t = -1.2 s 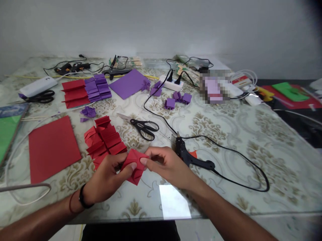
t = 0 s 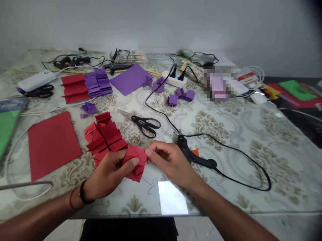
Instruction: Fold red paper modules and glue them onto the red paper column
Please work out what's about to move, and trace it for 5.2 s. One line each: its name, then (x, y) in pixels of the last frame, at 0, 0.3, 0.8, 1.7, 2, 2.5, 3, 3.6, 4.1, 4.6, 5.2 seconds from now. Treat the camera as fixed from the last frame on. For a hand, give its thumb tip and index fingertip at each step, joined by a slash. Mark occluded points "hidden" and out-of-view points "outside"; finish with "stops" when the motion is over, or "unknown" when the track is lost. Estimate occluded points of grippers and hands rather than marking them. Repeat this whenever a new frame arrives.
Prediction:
small folded red paper module: (135, 162) (137, 161) (135, 166) (137, 164) (142, 166) (142, 167) (146, 173) stops
black hot glue gun with orange trigger: (192, 155) (192, 155) (192, 155) (192, 155) (192, 155) (192, 155) (193, 156) (193, 191) (177, 185) (175, 184) (174, 184)
left hand: (139, 158)/(136, 171) (138, 156)/(136, 169) (138, 161)/(139, 168) (140, 159)/(142, 163) (139, 158)/(139, 162) (139, 170)/(145, 169) (143, 179)/(150, 172) (141, 179)/(151, 183) (144, 182)/(154, 184) stops
right hand: (145, 150)/(149, 161) (145, 149)/(150, 160) (140, 158)/(146, 167) (141, 153)/(148, 163) (145, 151)/(153, 163) (190, 147)/(186, 147) (197, 162)/(196, 151) (185, 189)/(190, 196) (171, 187)/(176, 192) (168, 186)/(177, 191) (167, 185)/(177, 191)

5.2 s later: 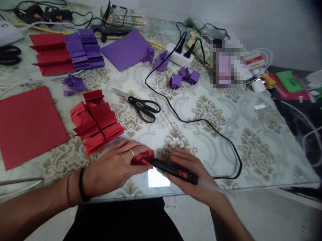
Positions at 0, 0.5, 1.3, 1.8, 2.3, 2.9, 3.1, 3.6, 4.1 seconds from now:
black hot glue gun with orange trigger: (175, 170) (177, 170) (182, 169) (183, 167) (184, 167) (182, 170) (182, 171) (217, 141) (208, 138)
left hand: (142, 167)/(152, 167) (140, 165)/(151, 168) (140, 164)/(153, 155) (141, 164)/(153, 152) (140, 165)/(153, 152) (140, 164)/(153, 152) (141, 164)/(153, 152) (139, 163)/(153, 153) (139, 162)/(148, 159)
right hand: (163, 169)/(173, 174) (165, 169)/(174, 175) (168, 167)/(178, 173) (170, 164)/(180, 173) (172, 164)/(182, 173) (175, 170)/(180, 175) (173, 170)/(180, 177) (201, 144)/(209, 148) (213, 142)/(206, 130)

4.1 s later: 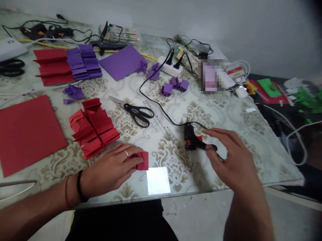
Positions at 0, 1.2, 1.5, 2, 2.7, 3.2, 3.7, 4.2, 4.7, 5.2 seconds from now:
small folded red paper module: (142, 161) (128, 152) (129, 153) (128, 152) (129, 154) (129, 157) (130, 157) (128, 154) (131, 152) (131, 153)
left hand: (135, 165)/(143, 161) (132, 150)/(123, 160) (135, 149)/(121, 159) (133, 149)/(123, 160) (134, 151)/(124, 162) (134, 154)/(124, 164) (134, 155)/(123, 165) (134, 152)/(124, 164) (133, 148)/(131, 162) (134, 151)/(130, 163)
right hand: (201, 144)/(195, 133) (136, 147)/(139, 153) (138, 146)/(140, 153) (137, 147)/(138, 153) (134, 154)/(141, 159) (134, 151)/(138, 158) (134, 150)/(138, 158) (139, 144)/(141, 153) (141, 141)/(143, 151) (141, 142)/(143, 152)

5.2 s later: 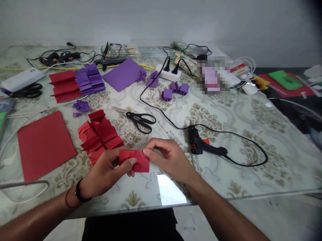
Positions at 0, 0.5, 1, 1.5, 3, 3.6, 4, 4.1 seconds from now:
small folded red paper module: (135, 160) (136, 161) (135, 159) (129, 152) stops
black hot glue gun with orange trigger: (201, 145) (201, 145) (201, 145) (197, 143) (166, 154) (167, 154) (169, 152) (169, 152)
left hand: (137, 158)/(134, 171) (138, 159)/(134, 172) (139, 157)/(135, 166) (130, 151)/(133, 149) (133, 160)/(133, 144) (132, 160)/(132, 145) (130, 158)/(131, 145) (130, 157)/(131, 145)
right hand: (143, 150)/(147, 158) (147, 150)/(151, 160) (189, 139)/(181, 143) (202, 150)/(199, 138) (152, 159)/(164, 164) (153, 158)/(164, 163) (153, 156)/(164, 164) (153, 155)/(163, 164)

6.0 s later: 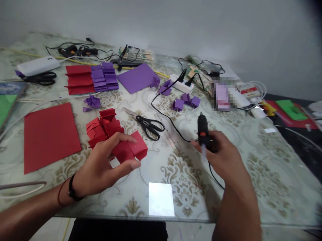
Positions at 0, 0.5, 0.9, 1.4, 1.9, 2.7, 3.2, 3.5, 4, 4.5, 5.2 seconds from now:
small folded red paper module: (132, 149) (131, 149) (132, 152) (135, 156) (134, 157) (134, 157) (134, 158) (134, 157) (132, 154) stops
black hot glue gun with orange trigger: (203, 132) (202, 136) (204, 141) stops
left hand: (140, 159)/(135, 144) (134, 154)/(135, 147) (136, 157)/(137, 140) (140, 160)/(138, 163) (140, 159)/(140, 162) (141, 156)/(142, 162) (141, 156)/(137, 165) (140, 155)/(139, 162) (137, 150)/(132, 160) (140, 154)/(137, 161) (137, 153)/(136, 161)
right hand: (191, 141)/(197, 137) (194, 140)/(195, 131) (135, 158)/(143, 162) (141, 160)/(144, 166) (142, 159)/(147, 167) (141, 158)/(145, 165) (145, 154)/(149, 166) (148, 150)/(149, 166) (151, 147)/(148, 146) (148, 150)/(148, 156) (151, 148)/(145, 147)

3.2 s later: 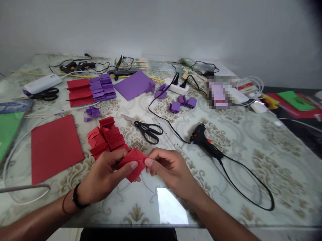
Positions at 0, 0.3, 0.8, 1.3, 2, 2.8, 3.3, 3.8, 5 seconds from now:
small folded red paper module: (133, 164) (133, 163) (131, 160) (132, 162) (132, 161) (143, 158) (150, 153) (145, 153) (147, 157)
pleated red paper column: (107, 138) (107, 138) (107, 138) (107, 138) (107, 138) (107, 138) (107, 138) (107, 138) (112, 146)
left hand: (139, 162)/(137, 170) (138, 161)/(139, 167) (135, 156)/(132, 166) (138, 160)/(136, 167) (136, 159)/(136, 167) (135, 156)/(136, 168) (119, 152)/(116, 173) (146, 195)/(143, 205) (96, 146)/(102, 133)
right hand: (142, 160)/(148, 171) (145, 155)/(148, 171) (149, 152)/(146, 151) (146, 156)/(146, 161) (148, 153)/(143, 153) (149, 153)/(155, 166) (161, 144)/(164, 161) (152, 148)/(154, 157) (151, 146)/(149, 147)

